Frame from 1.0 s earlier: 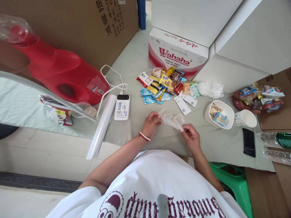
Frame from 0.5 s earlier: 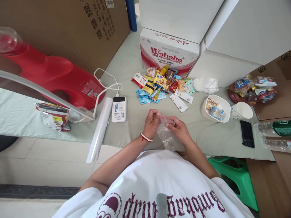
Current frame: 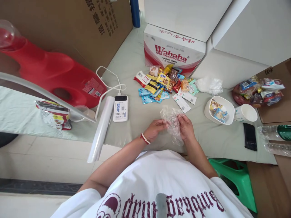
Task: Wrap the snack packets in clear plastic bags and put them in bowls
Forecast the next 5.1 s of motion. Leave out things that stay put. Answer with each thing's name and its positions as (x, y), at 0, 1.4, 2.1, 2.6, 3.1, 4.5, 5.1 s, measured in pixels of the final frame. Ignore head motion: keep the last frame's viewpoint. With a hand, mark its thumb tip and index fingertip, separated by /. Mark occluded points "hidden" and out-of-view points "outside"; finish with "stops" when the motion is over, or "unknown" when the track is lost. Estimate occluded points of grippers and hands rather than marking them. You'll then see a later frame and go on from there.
clear plastic bag: (172, 123) (172, 124) (171, 130) (167, 124) (168, 122) (175, 125) (171, 124)
left hand: (169, 124)/(166, 126) (160, 110)/(163, 116) (173, 117)/(172, 119) (148, 110)/(148, 111) (157, 118)/(157, 118) (153, 127)/(160, 122) (160, 135)/(160, 119)
right hand: (179, 115)/(178, 117) (189, 115)/(185, 115) (173, 119)/(173, 118) (185, 118)/(187, 119) (186, 116)/(187, 117) (196, 115)/(196, 112) (186, 116)/(183, 114)

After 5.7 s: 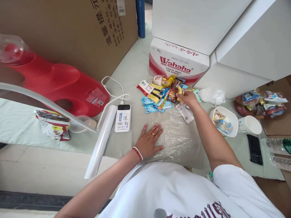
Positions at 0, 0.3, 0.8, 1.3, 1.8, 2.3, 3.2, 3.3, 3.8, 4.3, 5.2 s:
clear plastic bag: (175, 137) (170, 139) (173, 141) (176, 141) (174, 139) (172, 137) (176, 130) (175, 129) (172, 128) (170, 126) (176, 135)
yellow snack packet: (166, 93) (170, 92) (173, 96) (184, 116) (174, 134) (173, 135) (176, 136) (176, 136) (178, 135) (178, 134) (174, 135)
right hand: (175, 93)/(180, 96) (166, 94)/(174, 92) (170, 99)/(177, 96) (183, 121)/(182, 111) (175, 139)/(173, 127) (177, 141)/(172, 129) (196, 142)/(194, 142) (193, 136)/(192, 137) (191, 133)/(191, 136) (174, 112)/(172, 110) (178, 141)/(174, 140)

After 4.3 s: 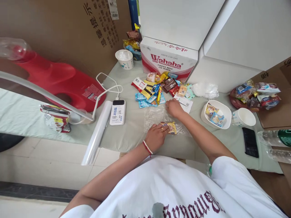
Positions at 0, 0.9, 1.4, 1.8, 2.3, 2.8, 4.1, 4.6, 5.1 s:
clear plastic bag: (163, 120) (168, 128) (164, 127) (161, 128) (157, 128) (159, 130) (164, 130) (168, 131) (164, 131)
yellow snack packet: (170, 127) (166, 128) (165, 127) (165, 127) (164, 127) (163, 129) (165, 129) (166, 131) (164, 131)
left hand: (165, 133)/(172, 129) (162, 118)/(159, 106) (150, 118)/(148, 113) (150, 136)/(148, 138) (155, 119)/(156, 120) (148, 131)/(147, 130) (164, 128)/(166, 122) (166, 130)/(167, 125) (165, 131)/(164, 127)
right hand: (167, 107)/(165, 105) (170, 133)/(166, 132) (171, 132)/(167, 119) (171, 132)/(171, 115) (171, 132)/(171, 115) (169, 137)/(163, 131) (169, 133)/(164, 131) (175, 125)/(176, 118) (163, 140)/(162, 127)

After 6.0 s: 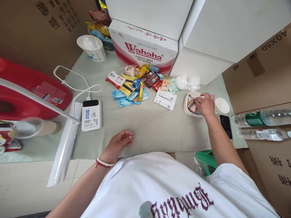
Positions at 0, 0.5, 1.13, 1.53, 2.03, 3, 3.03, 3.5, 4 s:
clear plastic bag: (194, 105) (203, 97) stops
yellow snack packet: (194, 105) (203, 97) stops
white square bowl: (193, 105) (193, 105) (193, 105) (201, 102) (209, 96) (205, 100) stops
white paper cup with blue print: (92, 48) (92, 48) (92, 48) (92, 48) (92, 48) (98, 60) (103, 66) (136, 115) (146, 114)
wad of folded plastic bags: (90, 43) (90, 43) (90, 43) (90, 43) (90, 43) (94, 57) (98, 63) (137, 114) (166, 115)
left hand: (135, 136)/(133, 136) (117, 143)/(118, 143) (119, 145)/(121, 144) (119, 142)/(122, 141) (110, 142)/(115, 140) (108, 133)/(109, 131) (107, 129)/(107, 126) (135, 121)/(126, 107) (145, 117)/(135, 107)
right hand: (195, 101)/(193, 99) (219, 114)/(220, 111) (218, 88)/(215, 87) (195, 113)/(191, 113) (201, 106)/(200, 107) (108, 68)/(109, 71) (111, 74)/(112, 77) (142, 121)/(136, 114) (165, 118)/(165, 112)

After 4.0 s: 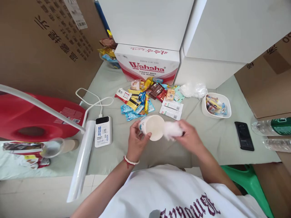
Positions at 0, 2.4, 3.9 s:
white paper cup with blue print: (152, 128) (231, 86) (231, 86)
wad of folded plastic bags: (172, 130) (186, 97) (186, 97)
clear bowl heaped with snacks: (110, 54) (108, 78) (129, 93)
left hand: (151, 133)/(141, 122) (113, 94)/(111, 92) (158, 130)/(153, 130)
right hand: (172, 132)/(172, 125) (221, 133)/(219, 131) (186, 127)/(188, 129)

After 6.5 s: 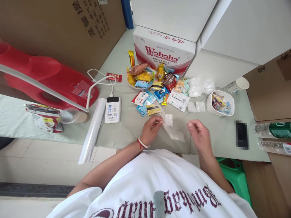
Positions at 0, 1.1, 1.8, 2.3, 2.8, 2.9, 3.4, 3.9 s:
clear plastic bag: (172, 130) (169, 128) (172, 136) (169, 133) (166, 132) (167, 130) stops
left hand: (164, 121)/(162, 123) (162, 124)/(159, 126) (160, 144)/(159, 147) (163, 140)/(158, 142) (158, 134)/(156, 137) (157, 133)/(156, 135) (154, 142)/(155, 137) (160, 147)/(156, 146)
right hand: (185, 125)/(184, 126) (178, 119)/(180, 121) (184, 115)/(187, 117) (166, 151)/(168, 145) (165, 145)/(164, 146) (165, 147)/(163, 146) (158, 146)/(155, 143) (159, 144)/(157, 145)

